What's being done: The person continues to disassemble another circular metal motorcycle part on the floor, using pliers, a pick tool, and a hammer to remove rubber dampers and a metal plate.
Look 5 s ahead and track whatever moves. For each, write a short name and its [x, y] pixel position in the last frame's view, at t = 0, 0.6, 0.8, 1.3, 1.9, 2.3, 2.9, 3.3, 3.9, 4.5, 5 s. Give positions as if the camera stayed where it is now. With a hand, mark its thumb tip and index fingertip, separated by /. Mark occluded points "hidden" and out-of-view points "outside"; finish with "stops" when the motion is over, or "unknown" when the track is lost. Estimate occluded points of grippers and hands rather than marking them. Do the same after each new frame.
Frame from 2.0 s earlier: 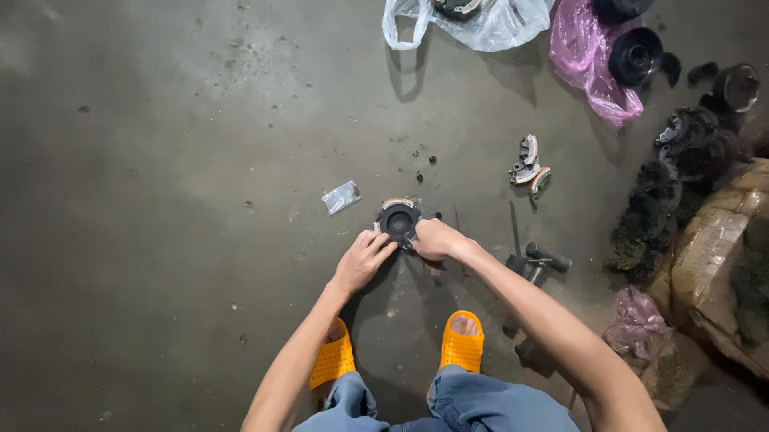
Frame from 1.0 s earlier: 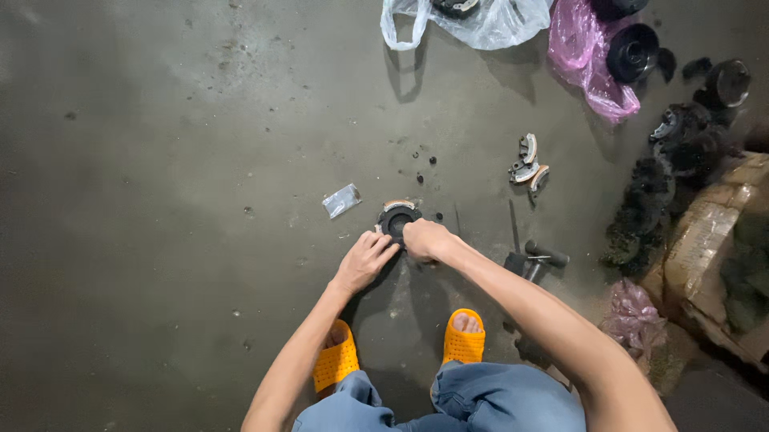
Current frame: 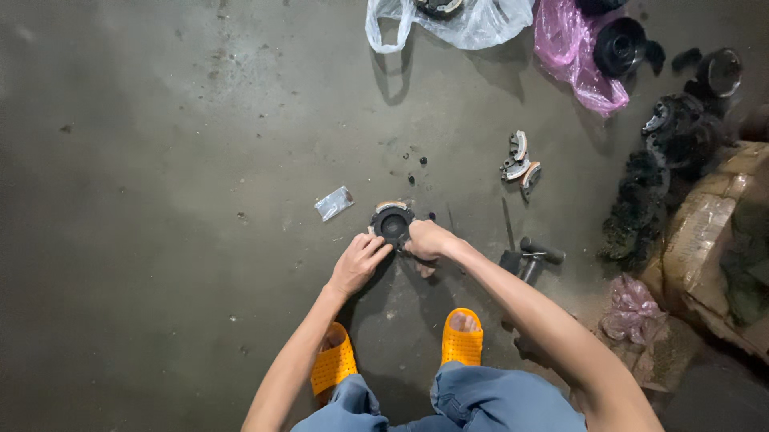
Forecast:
metal pliers: [416, 260] [417, 265] [413, 261] [403, 251] [456, 268] [463, 266] [425, 235] [384, 245] [391, 244] [455, 232] [425, 263]
left hand: [382, 252]/[391, 247] [383, 255]/[390, 248] [383, 251]/[389, 247] [382, 251]/[384, 252] [396, 159]/[405, 151] [398, 152]/[401, 147] [378, 203]/[376, 199] [371, 232]/[368, 230] [381, 243]/[381, 243] [376, 239]/[354, 217] [398, 258]/[405, 205]
right hand: [406, 244]/[418, 245] [405, 251]/[413, 259] [405, 248]/[410, 250] [406, 258]/[410, 262] [448, 272]/[441, 272] [455, 273]/[452, 281] [428, 241]/[422, 249] [384, 252]/[395, 267] [397, 249]/[405, 271] [455, 242]/[444, 247] [426, 274]/[425, 281]

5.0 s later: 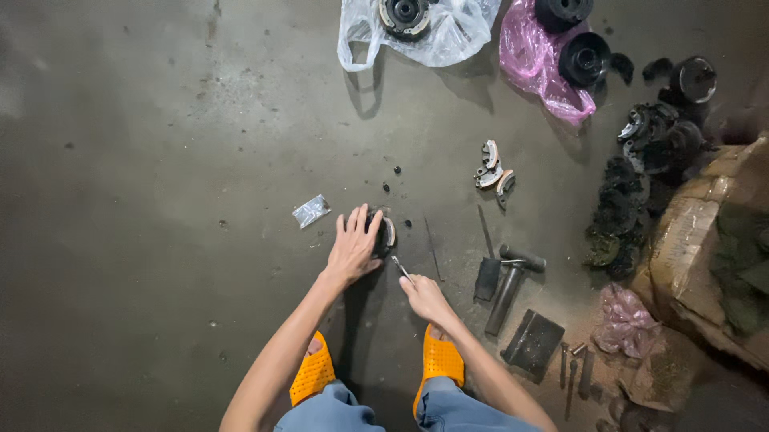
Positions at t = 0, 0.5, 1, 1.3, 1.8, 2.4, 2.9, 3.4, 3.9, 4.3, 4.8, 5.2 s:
left hand: [375, 264]/[379, 212] [372, 274]/[383, 217] [369, 273]/[381, 217] [306, 236]/[305, 234] [322, 233]/[324, 232] [333, 240]/[333, 236] [354, 294]/[359, 301] [366, 262]/[367, 259] [370, 252]/[368, 248] stops
right hand: [402, 281]/[404, 289] [391, 280]/[399, 289] [386, 276]/[396, 289] [385, 270]/[394, 285] stops

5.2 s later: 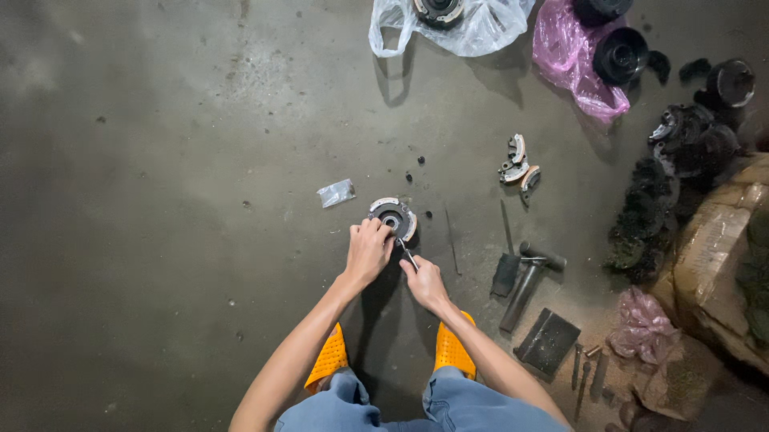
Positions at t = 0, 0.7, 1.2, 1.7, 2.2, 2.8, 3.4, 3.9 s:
left hand: [390, 239]/[390, 238] [395, 252]/[396, 240] [393, 249]/[393, 241] [394, 248]/[393, 238] [384, 249]/[385, 241] stops
right hand: [405, 259]/[411, 273] [409, 256]/[413, 270] [406, 257]/[412, 272] [405, 257]/[410, 272] [411, 255]/[416, 265] [405, 242]/[418, 245] stops

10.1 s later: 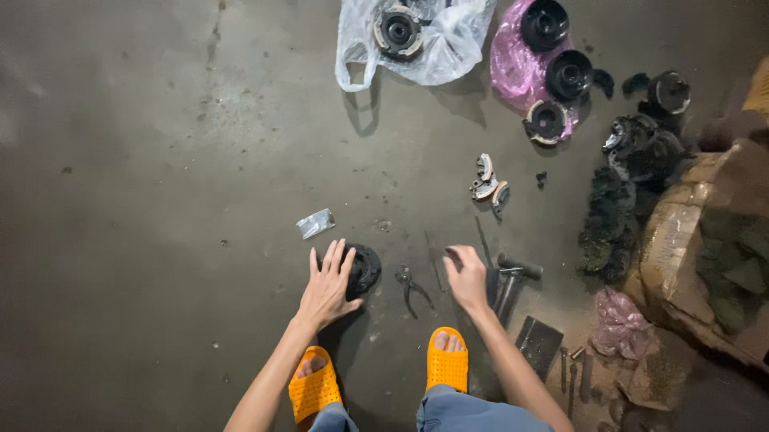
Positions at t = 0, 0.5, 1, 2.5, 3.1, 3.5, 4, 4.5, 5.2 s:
pick tool with thick black handle: [491, 284] [488, 285] [485, 285] [391, 274] [398, 255] [389, 266] [419, 301] [418, 309] [402, 269]
left hand: [358, 303]/[354, 250] [368, 290]/[342, 244] [360, 295]/[358, 246] [372, 298]/[344, 259] [364, 264]/[365, 259] [362, 263]/[362, 257] [361, 268]/[361, 266] [356, 244]/[360, 235] [373, 299]/[349, 255]
right hand: [447, 257]/[449, 247] [467, 248]/[481, 235] [473, 299]/[497, 281] [378, 276]/[372, 267] [383, 268]/[376, 261] [376, 263]/[374, 261] [412, 293]/[406, 289] [412, 304]/[407, 299] [385, 272]/[381, 263]

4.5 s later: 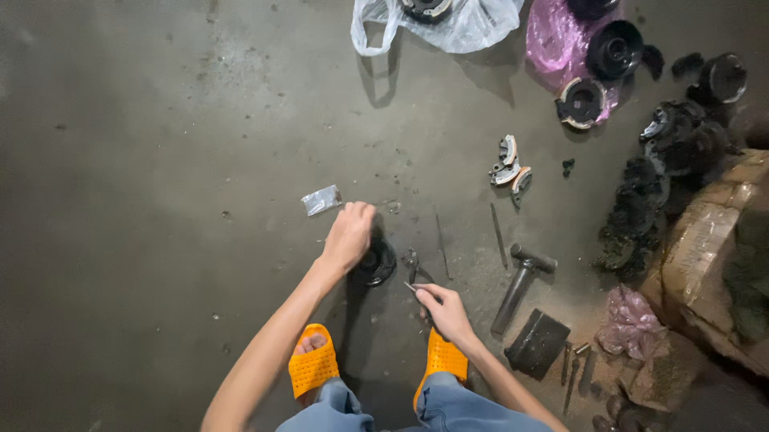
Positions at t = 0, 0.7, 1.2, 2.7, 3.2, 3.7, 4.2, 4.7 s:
pick tool with thick black handle: [425, 299] [413, 256] [416, 249] [442, 280] [443, 275] [415, 262] [422, 247] [424, 241]
left hand: [365, 225]/[369, 216] [379, 283]/[357, 236] [380, 287]/[356, 241] [368, 241]/[369, 240] [368, 290]/[391, 238] [381, 279]/[371, 230] [376, 280]/[362, 232] [382, 270]/[365, 231]
right hand: [419, 292]/[414, 286] [394, 258]/[390, 248] [392, 258]/[384, 245] [430, 278]/[429, 275] [432, 272]/[431, 266] [404, 266]/[403, 253] [396, 252]/[392, 242] [398, 253]/[391, 240]

